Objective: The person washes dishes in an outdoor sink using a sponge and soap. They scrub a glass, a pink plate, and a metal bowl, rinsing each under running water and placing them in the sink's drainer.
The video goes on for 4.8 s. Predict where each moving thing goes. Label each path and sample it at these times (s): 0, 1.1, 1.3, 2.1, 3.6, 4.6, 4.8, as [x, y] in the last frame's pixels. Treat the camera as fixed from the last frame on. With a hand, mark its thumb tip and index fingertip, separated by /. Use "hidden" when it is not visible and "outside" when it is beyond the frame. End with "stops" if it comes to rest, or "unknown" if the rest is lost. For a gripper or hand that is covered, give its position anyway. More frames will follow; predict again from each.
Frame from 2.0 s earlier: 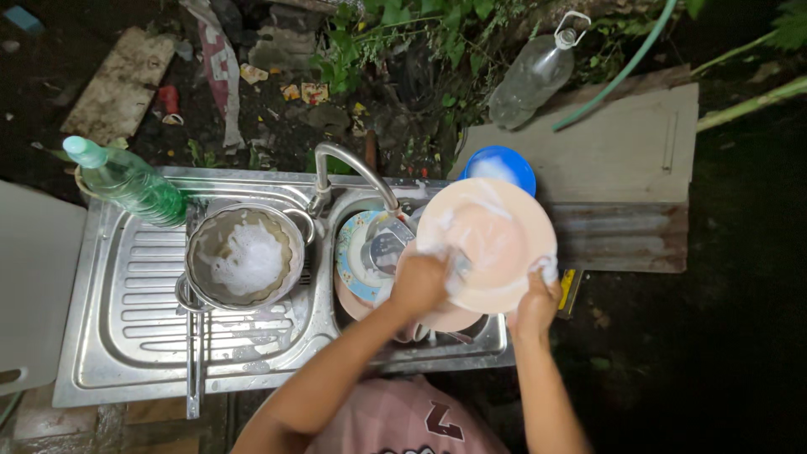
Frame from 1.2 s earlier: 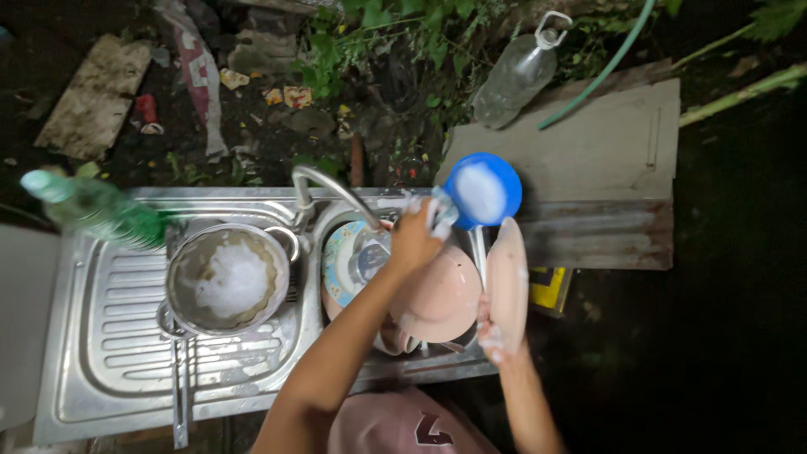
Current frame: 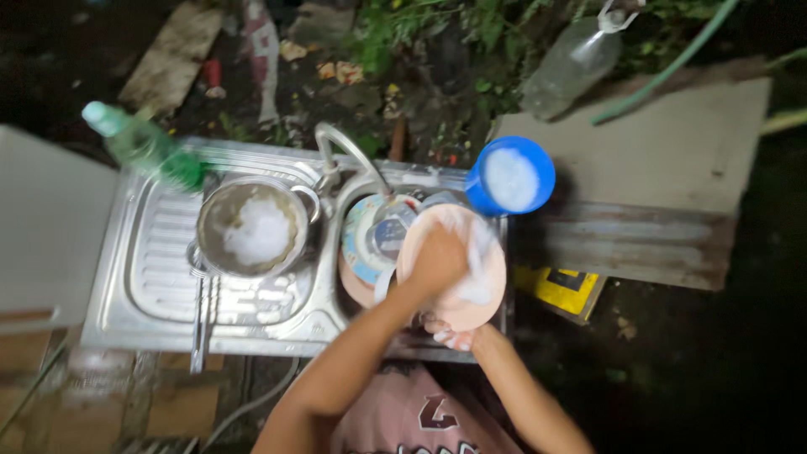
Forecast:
peach plate: [451, 267] [491, 279] [481, 278] [459, 270] [490, 272] [504, 290] [501, 283]
soapy green sponge: [474, 252] [444, 276] [467, 271] [461, 261] [431, 267] [426, 249] [416, 262]
left hand: [472, 265]/[473, 244] [457, 327]/[442, 291] [464, 299]/[462, 268] [466, 287]/[464, 263] [442, 300]/[430, 273] [429, 263]/[426, 232] [436, 293]/[423, 265]
right hand: [442, 292]/[431, 299] [481, 255]/[449, 251] [471, 263]/[440, 261] [460, 255]/[429, 257] [470, 256]/[445, 255] [477, 267]/[454, 264] [481, 267]/[458, 264]

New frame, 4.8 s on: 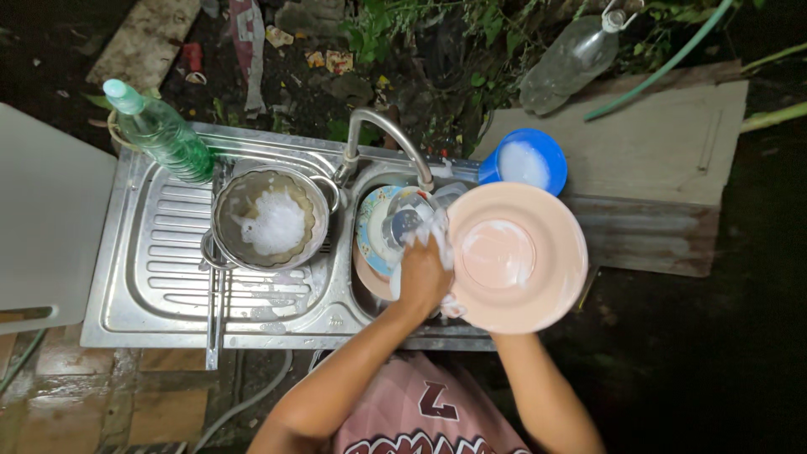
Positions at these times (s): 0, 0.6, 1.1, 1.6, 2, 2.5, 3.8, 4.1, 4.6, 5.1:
peach plate: [514, 257] [509, 261] [491, 272] [457, 244] [361, 240] [253, 212] stops
pink plate: [429, 246] [429, 246] [429, 246] [429, 246] [429, 246] [447, 275] [455, 243] [439, 258] [482, 228] [487, 247]
soapy green sponge: [431, 235] [466, 217] [486, 201] [430, 269] [308, 285] [207, 292] [422, 245] [456, 269] [482, 239] [521, 138]
left hand: [450, 266]/[438, 238] [472, 251]/[464, 224] [500, 222]/[495, 200] [446, 273]/[439, 270] [323, 279]/[319, 276] [229, 277]/[189, 282] [431, 274]/[424, 252] [449, 280]/[446, 255] [478, 243]/[476, 216] [525, 165]/[526, 135]
right hand: [491, 244]/[467, 241] [479, 246]/[459, 244] [472, 255]/[452, 253] [471, 256]/[463, 256] [421, 276]/[418, 270] [473, 261]/[487, 237] [481, 280]/[469, 266] [468, 299]/[465, 299] [480, 287]/[469, 266] [479, 288]/[484, 289]

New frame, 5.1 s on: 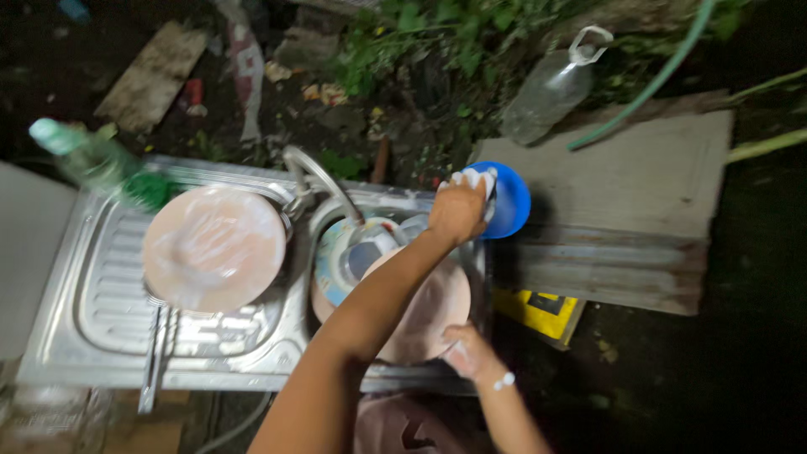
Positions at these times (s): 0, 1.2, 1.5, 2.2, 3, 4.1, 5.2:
pink plate: [419, 306] [374, 297] [345, 315] [361, 287] [326, 321] [359, 310] [349, 317]
soapy green sponge: [477, 188] [402, 270] [397, 283] [383, 294] [382, 269] [358, 276] [408, 263]
left hand: [483, 214]/[481, 185] [393, 280]/[390, 266] [386, 278]/[380, 270] [389, 306]/[385, 283] [384, 281]/[374, 262] [372, 297]/[357, 265] [415, 274]/[399, 249]
right hand: [445, 336]/[449, 337] [417, 329]/[414, 324] [410, 338]/[411, 335] [433, 319]/[425, 294] [420, 336]/[408, 324] [415, 342]/[415, 341] [406, 342]/[402, 344]

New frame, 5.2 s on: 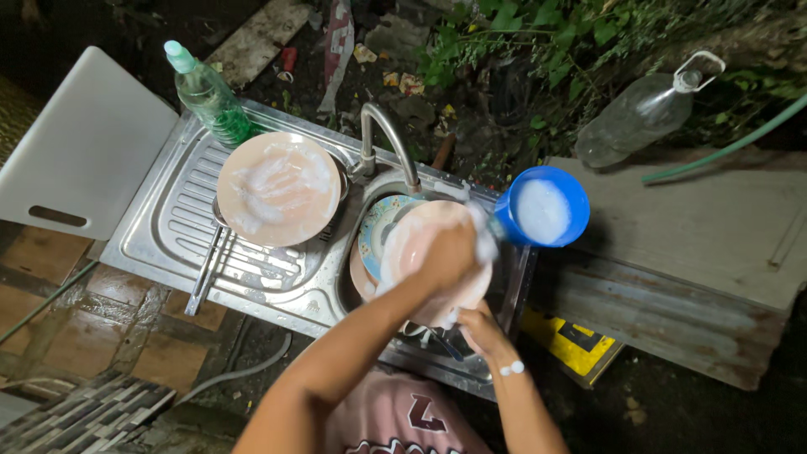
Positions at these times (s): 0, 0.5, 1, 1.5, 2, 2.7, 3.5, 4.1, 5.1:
pink plate: [436, 262] [476, 245] [476, 265] [511, 317] [496, 310] [413, 280] [452, 256] [461, 250] [463, 229]
soapy green sponge: [480, 235] [398, 226] [492, 238] [539, 184] [558, 231] [432, 222] [472, 225] [438, 194] [449, 252]
left hand: [485, 247]/[473, 220] [408, 212]/[415, 213] [500, 263]/[502, 245] [543, 215]/[542, 208] [544, 254]/[545, 214] [435, 243]/[423, 222] [471, 250]/[466, 230] [442, 223]/[436, 202] [433, 281]/[453, 258]
right hand: [455, 313]/[450, 314] [495, 279]/[502, 257] [448, 291]/[450, 269] [469, 323]/[467, 311] [440, 292]/[437, 284] [352, 265]/[349, 263] [440, 238]/[433, 238] [511, 261]/[495, 261] [485, 256]/[507, 229]

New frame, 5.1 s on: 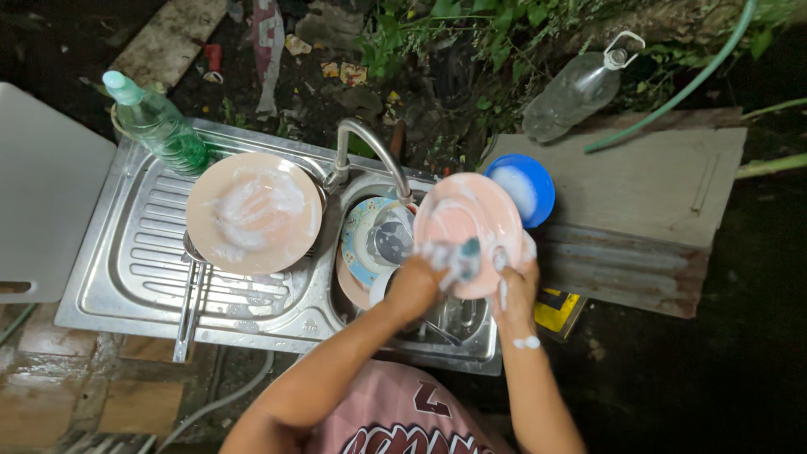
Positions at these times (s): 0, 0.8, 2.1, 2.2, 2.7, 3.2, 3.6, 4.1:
pink plate: [468, 235] [481, 220] [490, 246] [491, 238] [472, 249] [460, 253] [485, 243] [460, 254]
soapy green sponge: [459, 259] [420, 245] [435, 257] [464, 282] [460, 228] [486, 249] [420, 230] [463, 221]
left hand: [448, 288]/[465, 264] [427, 264]/[430, 248] [440, 268]/[438, 259] [457, 306]/[462, 304] [466, 252]/[462, 243] [478, 266]/[474, 263] [430, 243]/[421, 237] [458, 238]/[456, 231]
right hand: [494, 257]/[508, 228] [501, 255]/[507, 235] [527, 275]/[535, 257] [524, 271]/[532, 252] [509, 277]/[518, 252] [499, 279]/[505, 252] [527, 273]/[532, 254] [509, 270]/[509, 257]

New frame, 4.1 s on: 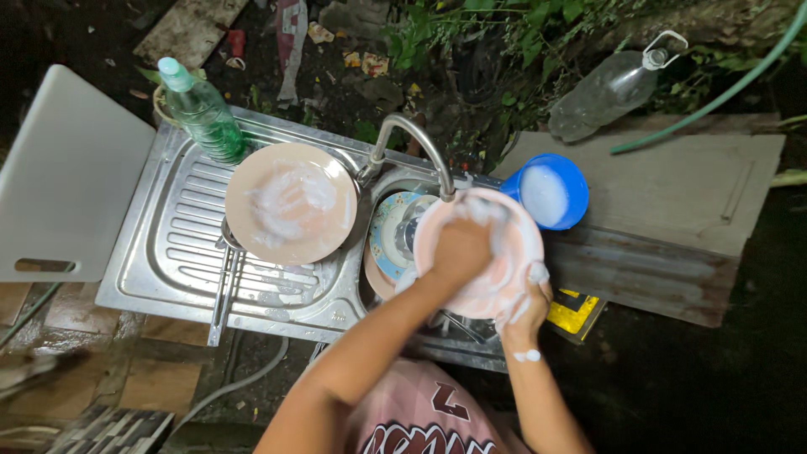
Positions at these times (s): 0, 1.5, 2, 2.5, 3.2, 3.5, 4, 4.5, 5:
pink plate: [479, 252] [323, 264] [252, 247] [283, 203] stops
soapy green sponge: [484, 219] [285, 321] [245, 317] [267, 302] [353, 295] [384, 298] [376, 294] [374, 250] [372, 179]
metal spoon: hidden hidden hidden [458, 334] [458, 334] [458, 334] [443, 317] [467, 287] [468, 281]
left hand: [478, 236]/[477, 229] [293, 296]/[290, 283] [241, 287]/[245, 302] [259, 278]/[272, 286] [376, 300]/[360, 287] [404, 309]/[372, 284] [399, 306]/[375, 281] [389, 251]/[381, 235] [365, 163]/[374, 166]
right hand: [529, 272]/[530, 258] [367, 315]/[359, 306] [411, 302]/[400, 286] [490, 309]/[487, 295] [465, 311]/[463, 299] [474, 325]/[472, 318] [441, 338]/[444, 328] [477, 306]/[472, 300] [469, 300]/[465, 295]

